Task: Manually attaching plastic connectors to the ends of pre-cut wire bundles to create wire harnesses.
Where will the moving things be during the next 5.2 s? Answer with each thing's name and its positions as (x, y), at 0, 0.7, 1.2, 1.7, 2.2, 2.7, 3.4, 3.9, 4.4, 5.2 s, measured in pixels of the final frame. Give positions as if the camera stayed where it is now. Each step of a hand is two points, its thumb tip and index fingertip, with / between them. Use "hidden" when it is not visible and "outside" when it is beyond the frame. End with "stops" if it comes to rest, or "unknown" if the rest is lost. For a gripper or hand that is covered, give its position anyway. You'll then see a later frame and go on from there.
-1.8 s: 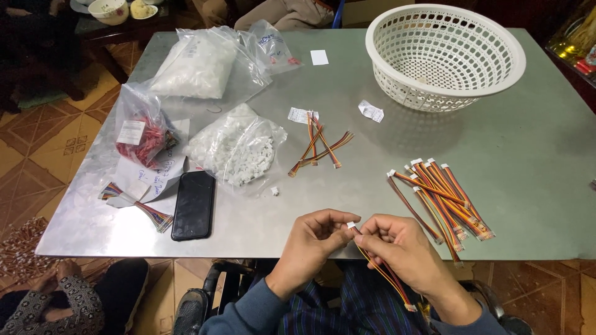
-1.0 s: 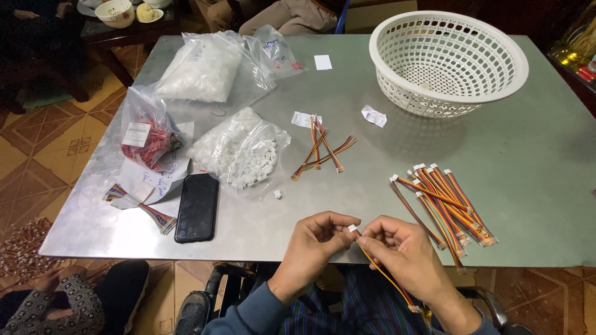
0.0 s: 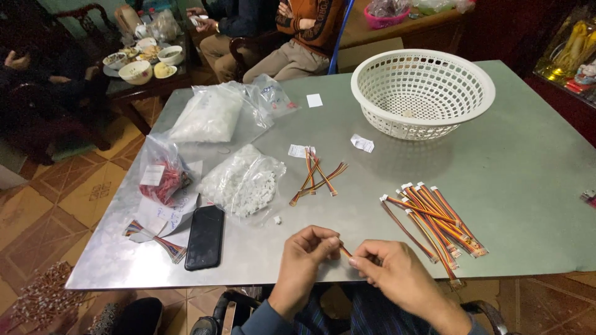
red-orange-yellow wire bundle: (347, 253) (418, 211) (421, 204) hidden hidden hidden hidden hidden hidden hidden
red-orange-yellow wire bundle: (323, 175) (315, 162) (330, 168) (364, 225) (368, 232) (360, 232) (356, 274) (362, 317) (343, 258) (354, 250)
left hand: (339, 240)/(338, 238) (318, 195)/(327, 193) (305, 184)/(316, 177) (350, 261)/(337, 253) (347, 272)/(345, 278) (349, 269)/(347, 283) (351, 317)/(344, 324) (351, 269)/(345, 271) (339, 251)/(335, 265) (281, 227)/(278, 227)
right hand: (351, 261)/(356, 273) (413, 227)/(421, 211) (423, 219)/(433, 205) (350, 250)/(352, 259) (355, 249)/(360, 263) (343, 266)/(346, 273) (354, 253)/(358, 262) (344, 280)/(361, 290) (344, 261)/(345, 269) (356, 251)/(358, 259)

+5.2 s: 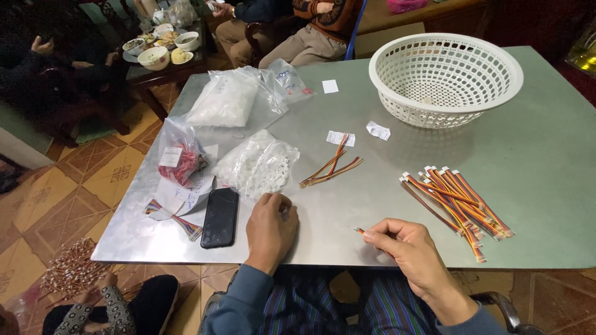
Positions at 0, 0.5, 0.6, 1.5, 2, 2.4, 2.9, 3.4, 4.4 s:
red-orange-yellow wire bundle: (363, 233) (363, 233) (363, 233) (366, 240) (364, 245) (366, 248) (363, 243) (362, 245) (357, 242)
left hand: (292, 208)/(289, 208) (292, 221)/(274, 219) (297, 215)/(279, 218) (354, 233)/(359, 232) (355, 236)/(360, 235) (356, 243)/(361, 240) (355, 240)/(357, 239) (353, 239)/(357, 238) (351, 233)/(352, 246)
right hand: (366, 234)/(367, 242) (367, 235)/(368, 243) (365, 235)/(368, 243) (368, 242)/(368, 250) (369, 244)/(370, 254) (373, 248)/(371, 259) (368, 244)/(366, 253) (362, 242)/(361, 253) (359, 242)/(359, 249)

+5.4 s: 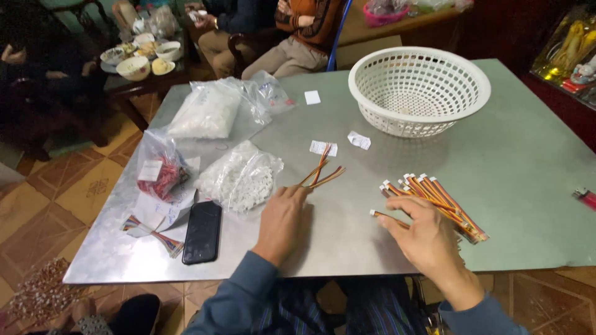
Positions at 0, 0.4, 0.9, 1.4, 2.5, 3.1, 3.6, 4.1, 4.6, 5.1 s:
red-orange-yellow wire bundle: (395, 221) (412, 216) stops
red-orange-yellow wire bundle: (323, 181) (319, 168) (381, 220) (366, 218) (358, 274) (354, 296) (359, 293) (377, 268) (378, 268) (347, 249)
small white plastic connector: (372, 212) (383, 193) stops
small white plastic connector: (287, 221) (287, 221) (287, 221) (287, 221) (287, 221) (287, 221) (287, 221) (302, 227) (319, 235) (337, 243)
left hand: (307, 205)/(311, 192) (303, 191)/(308, 175) (363, 257)/(353, 250) (352, 252)/(347, 256) (346, 285)/(340, 282) (346, 252)/(341, 259) (337, 247)/(336, 256) (298, 225)/(282, 221) (305, 227)/(303, 230) (335, 241)/(339, 239)
right hand: (383, 220)/(387, 208) (372, 228)/(374, 231) (353, 234)/(358, 247) (344, 244)/(351, 253) (348, 245)/(363, 254) (341, 263)/(352, 274) (339, 262)/(344, 269) (349, 239)/(353, 247) (351, 242)/(354, 254) (349, 249)/(348, 257)

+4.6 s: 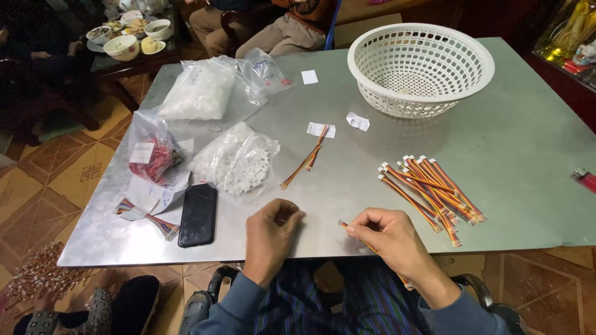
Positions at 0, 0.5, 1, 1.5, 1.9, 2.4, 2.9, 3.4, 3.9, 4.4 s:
red-orange-yellow wire bundle: (376, 253) (346, 234) (346, 237) (404, 285) (385, 268) (384, 264) (347, 234) (392, 273) (346, 232) (393, 280)
small white plastic connector: (316, 220) (335, 228) (338, 232) (339, 234) (338, 232) (338, 230) stops
left hand: (303, 213)/(300, 215) (332, 226)/(337, 224) (335, 230)/(339, 227) (337, 234)/(342, 230) (333, 231)/(339, 228) stops
right hand: (349, 227)/(352, 239) (347, 235)/(345, 243) (348, 236)/(349, 247) (351, 238)/(351, 248) (344, 236)/(346, 247) (344, 235)/(346, 245) (343, 231)/(346, 245) (340, 236)/(346, 245) stops

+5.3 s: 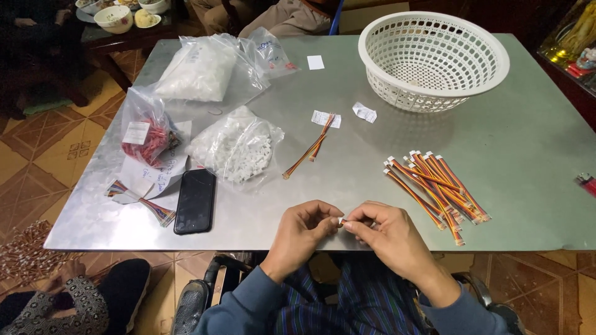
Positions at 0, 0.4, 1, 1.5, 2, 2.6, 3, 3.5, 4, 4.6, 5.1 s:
red-orange-yellow wire bundle: (348, 222) (348, 224) (344, 223) (343, 222) (343, 218) (340, 222) (339, 219) (341, 218) (376, 252) (419, 202) (438, 218)
red-orange-yellow wire bundle: (304, 154) (304, 154) (304, 154) (304, 154) (304, 154) (304, 154) (304, 154) (304, 154) (304, 154) (304, 151) (356, 182)
small white plastic connector: (340, 220) (340, 219) (338, 218) (337, 218) (337, 214) (338, 217) (338, 214) (338, 214) (342, 211) (385, 187) (386, 187)
left hand: (338, 218)/(342, 218) (336, 216)/(343, 216) (335, 216)/(341, 217) (334, 215)/(339, 216) (334, 211)/(339, 214) (335, 209)/(336, 224) (335, 208)/(334, 224) (334, 207)/(334, 223) (333, 206)/(337, 211) (283, 178)/(293, 173) (331, 211)/(328, 197)
right hand: (346, 224)/(346, 232) (343, 230)/(351, 237) (345, 224)/(347, 232) (343, 222)/(342, 227) (344, 220)/(340, 229) (343, 220)/(343, 228) (339, 223)/(342, 228) (339, 224)/(338, 227) (342, 216)/(343, 224) (389, 197)/(387, 197) (359, 214)/(355, 205)

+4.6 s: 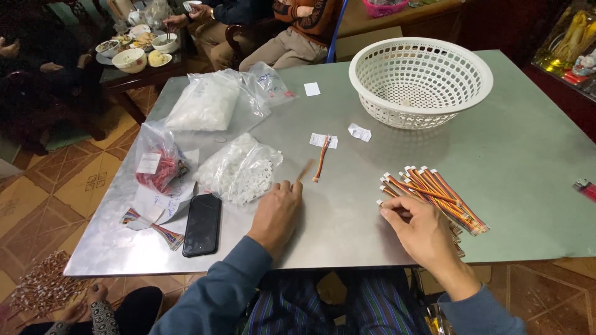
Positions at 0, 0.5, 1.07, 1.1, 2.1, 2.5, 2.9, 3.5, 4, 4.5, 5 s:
red-orange-yellow wire bundle: (400, 214) (409, 227) stops
red-orange-yellow wire bundle: (304, 172) (352, 199) (356, 210) (358, 210) (355, 254) (353, 274) (361, 289) (372, 253) (376, 253) stops
left hand: (285, 199)/(295, 193) (329, 227)/(325, 214) (353, 249)/(351, 257) (353, 248)/(351, 257) (350, 292)/(341, 298) (340, 257)/(336, 254) (349, 248)/(341, 256) (247, 189)/(258, 189) (268, 175)/(266, 177) (283, 191)/(289, 190) (302, 209)/(300, 207)
right hand: (385, 212)/(383, 212) (355, 229)/(352, 221) (349, 240)/(347, 246) (346, 245)/(345, 249) (355, 234)/(358, 237) (344, 247)/(351, 254) (343, 258)/(350, 267) (350, 237)/(352, 242) stops

